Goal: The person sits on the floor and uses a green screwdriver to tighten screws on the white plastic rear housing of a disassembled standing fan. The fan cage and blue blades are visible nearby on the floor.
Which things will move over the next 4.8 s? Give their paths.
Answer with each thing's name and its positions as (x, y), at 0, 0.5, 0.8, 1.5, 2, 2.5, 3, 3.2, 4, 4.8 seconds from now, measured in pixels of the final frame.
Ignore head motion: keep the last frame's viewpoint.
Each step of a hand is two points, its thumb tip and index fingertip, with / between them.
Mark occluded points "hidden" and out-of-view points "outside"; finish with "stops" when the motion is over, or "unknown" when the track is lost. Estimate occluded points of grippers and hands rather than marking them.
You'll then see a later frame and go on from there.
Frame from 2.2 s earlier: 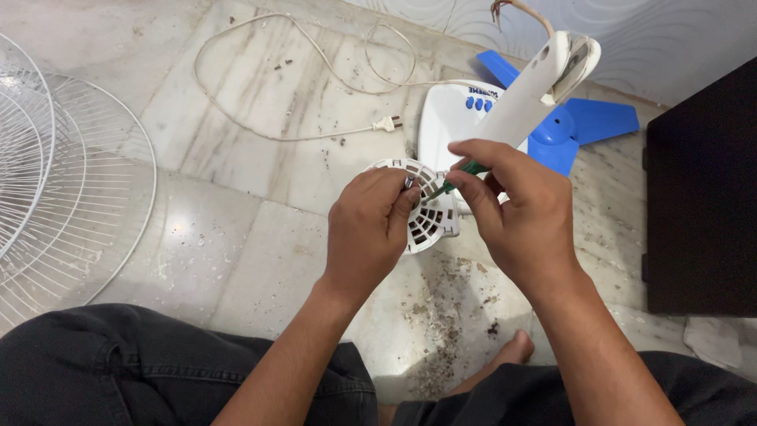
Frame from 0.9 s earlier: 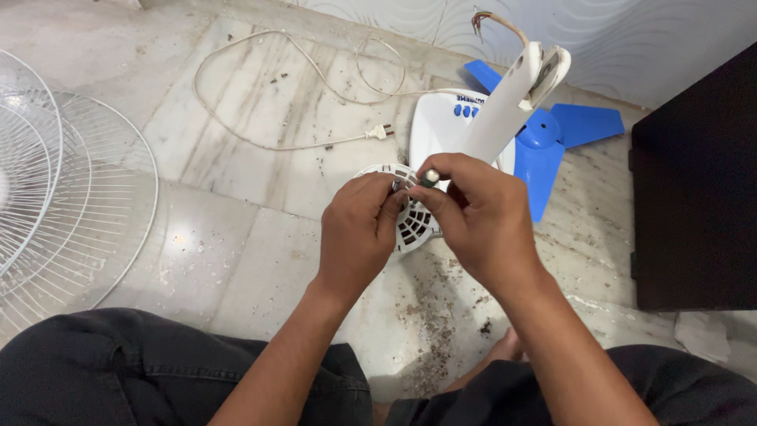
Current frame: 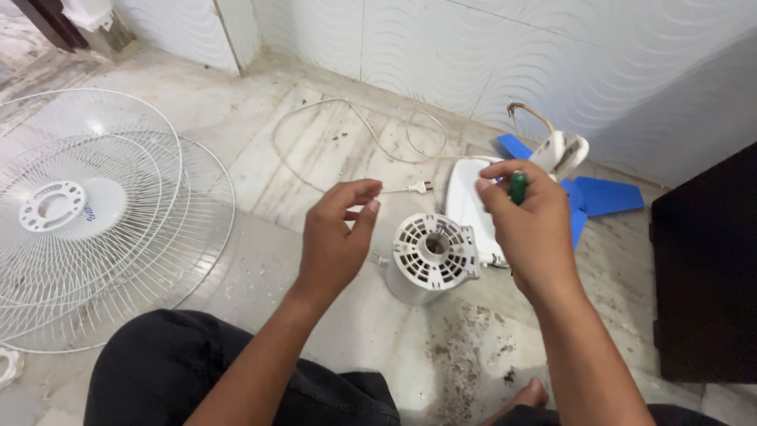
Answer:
green screwdriver: (517, 188) (406, 147) (378, 140) (353, 148) (351, 144) (385, 176) (570, 249) (641, 275) (560, 309) (536, 299)
white fan motor housing: (431, 257) (431, 257) (431, 257) (431, 257) (431, 257) (431, 257) (431, 257) (431, 257) (461, 294) (459, 289)
small metal screw: hidden hidden hidden (344, 157) hidden hidden hidden (562, 267) (512, 304) (489, 293)
left hand: (375, 202)/(378, 185) (329, 149)/(329, 136) (323, 145)/(323, 135) (340, 160)/(338, 158) (336, 153)/(336, 158) (364, 190)/(366, 197) (489, 243)/(489, 252) (552, 265)/(550, 268) (461, 275)/(466, 254) (451, 296)/(466, 261)
right hand: (482, 184)/(484, 179) (384, 159)/(388, 161) (362, 153)/(365, 154) (352, 158)/(351, 157) (347, 155)/(348, 157) (367, 196)/(375, 190) (511, 263)/(513, 244) (578, 284)/(576, 268) (521, 310)/(521, 295) (497, 304)/(494, 290)

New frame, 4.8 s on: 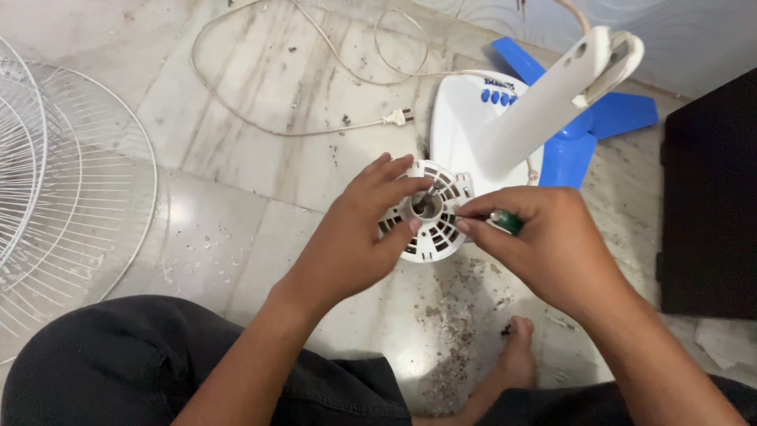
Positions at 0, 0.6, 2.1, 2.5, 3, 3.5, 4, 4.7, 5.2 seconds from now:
green screwdriver: (506, 221) (505, 229) (528, 214) (543, 197) (537, 194) (536, 226) (476, 242) (441, 261) (452, 254)
white fan motor housing: (423, 214) (423, 212) (429, 209) (434, 196) (406, 171) (409, 177) (366, 179) (350, 184) (358, 183)
small metal screw: (455, 218) (458, 223) (476, 201) (490, 187) hidden hidden hidden hidden hidden
left hand: (412, 224)/(428, 183) (388, 262)/(421, 179) (433, 223)/(428, 175) (440, 181)/(428, 153) (401, 110)/(405, 120) (409, 120)/(416, 128) (350, 110)/(357, 137) (338, 121)/(352, 129) (346, 116)/(357, 130)
right hand: (463, 229)/(461, 214) (465, 234)/(461, 221) (482, 212)/(486, 202) (498, 195)/(502, 186) (499, 182)/(496, 183) (513, 165)/(505, 179) (448, 195)/(443, 212) (404, 214)/(398, 231) (420, 204)/(390, 200)

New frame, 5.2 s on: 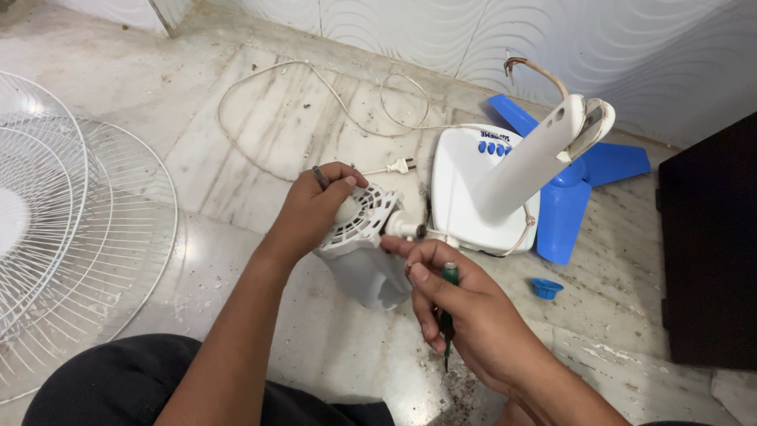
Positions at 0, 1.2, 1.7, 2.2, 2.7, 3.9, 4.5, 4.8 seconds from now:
green screwdriver: (448, 312) (487, 293) (484, 286) (481, 248) (458, 261) (447, 274) (457, 269) (449, 279)
white fan motor housing: (363, 239) (412, 236) (416, 234) (412, 242) (408, 240) (404, 254) (406, 250) (406, 247)
small metal screw: hidden (467, 237) (469, 236) (447, 236) hidden hidden hidden hidden
left hand: (352, 181)/(362, 192) (410, 216)/(403, 199) (412, 219)/(406, 195) (427, 218)/(391, 206) (431, 233)/(378, 211) (416, 244)/(403, 241) (397, 242)/(404, 231) (398, 240)/(410, 212)
right hand: (417, 266)/(391, 260) (478, 245)/(467, 246) (481, 240)/(465, 246) (450, 247)/(459, 240) (435, 263)/(433, 247) (436, 273)/(430, 261) (433, 269)/(430, 255) (434, 275)/(422, 255)

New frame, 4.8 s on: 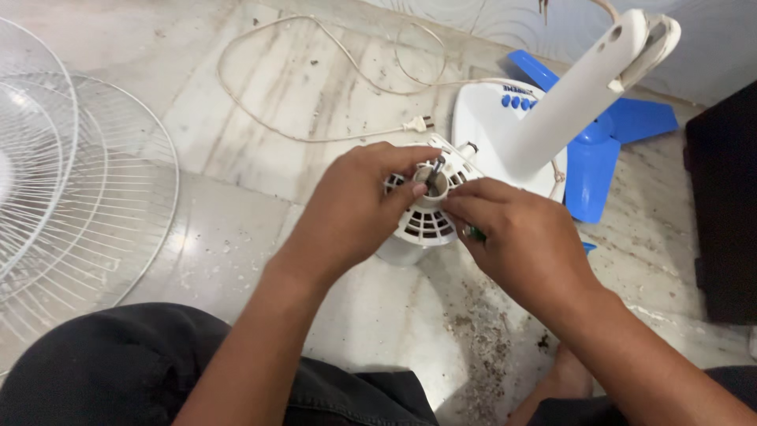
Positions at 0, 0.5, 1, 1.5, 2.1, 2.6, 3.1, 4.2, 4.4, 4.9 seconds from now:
green screwdriver: (475, 233) (480, 224) (482, 219) (535, 208) (491, 236) (490, 234) (488, 235) (514, 198) (506, 201) (511, 180)
left hand: (420, 188)/(433, 155) (391, 133)/(402, 117) (428, 178)/(444, 147) (436, 197)/(436, 180) (439, 175)/(442, 173) (439, 176)/(439, 176) (439, 176)/(437, 185) (437, 176)/(441, 174) (437, 175)/(442, 175) (443, 181)/(449, 172)
right hand: (458, 230)/(444, 207) (459, 223)/(451, 205) (453, 224)/(449, 211) (491, 193)/(485, 182) (480, 239)/(453, 223) (473, 234)/(449, 220) (469, 236)/(448, 222) (484, 207)/(484, 197) (489, 213)/(480, 202) (496, 186)/(486, 167)

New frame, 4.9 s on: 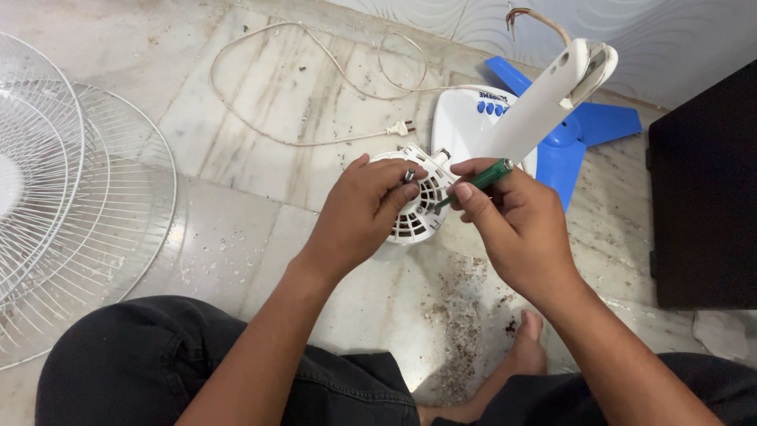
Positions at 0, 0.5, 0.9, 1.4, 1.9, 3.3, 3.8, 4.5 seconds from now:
green screwdriver: (475, 183) (466, 187) (463, 189) (456, 189) (453, 185) (452, 176) (448, 184) (447, 184)
left hand: (418, 183)/(424, 176) (412, 183)/(417, 183) (414, 180)/(418, 180) (413, 179)/(417, 181) (414, 178)/(418, 180) (437, 200)/(440, 159) (445, 208)/(439, 170) (442, 207)/(438, 187)
right hand: (462, 189)/(455, 172) (451, 193)/(449, 178) (451, 197)/(447, 162) (446, 202)/(456, 155) (439, 198)/(453, 166) (434, 196)/(454, 191) (458, 184)/(461, 159) (463, 185)/(458, 157)

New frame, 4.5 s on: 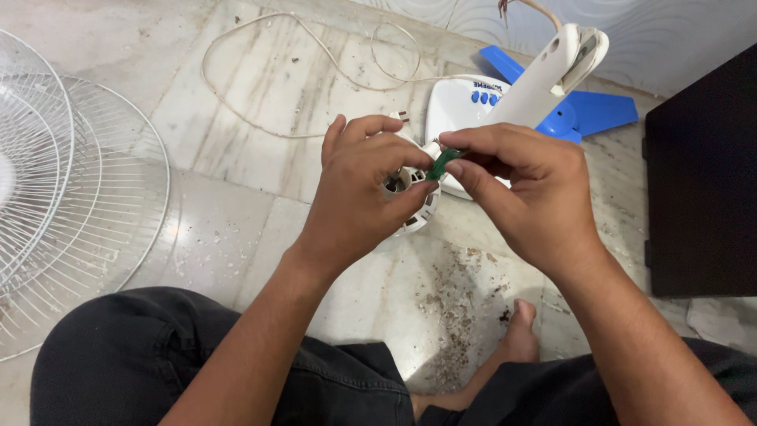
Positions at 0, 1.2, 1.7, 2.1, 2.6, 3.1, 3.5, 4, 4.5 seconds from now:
right hand: (453, 168)/(447, 139) (452, 163)/(450, 143) (457, 164)/(449, 144) (455, 164)/(455, 144) (454, 166)/(452, 146) (458, 170)/(457, 145) (454, 169)/(456, 150) stops

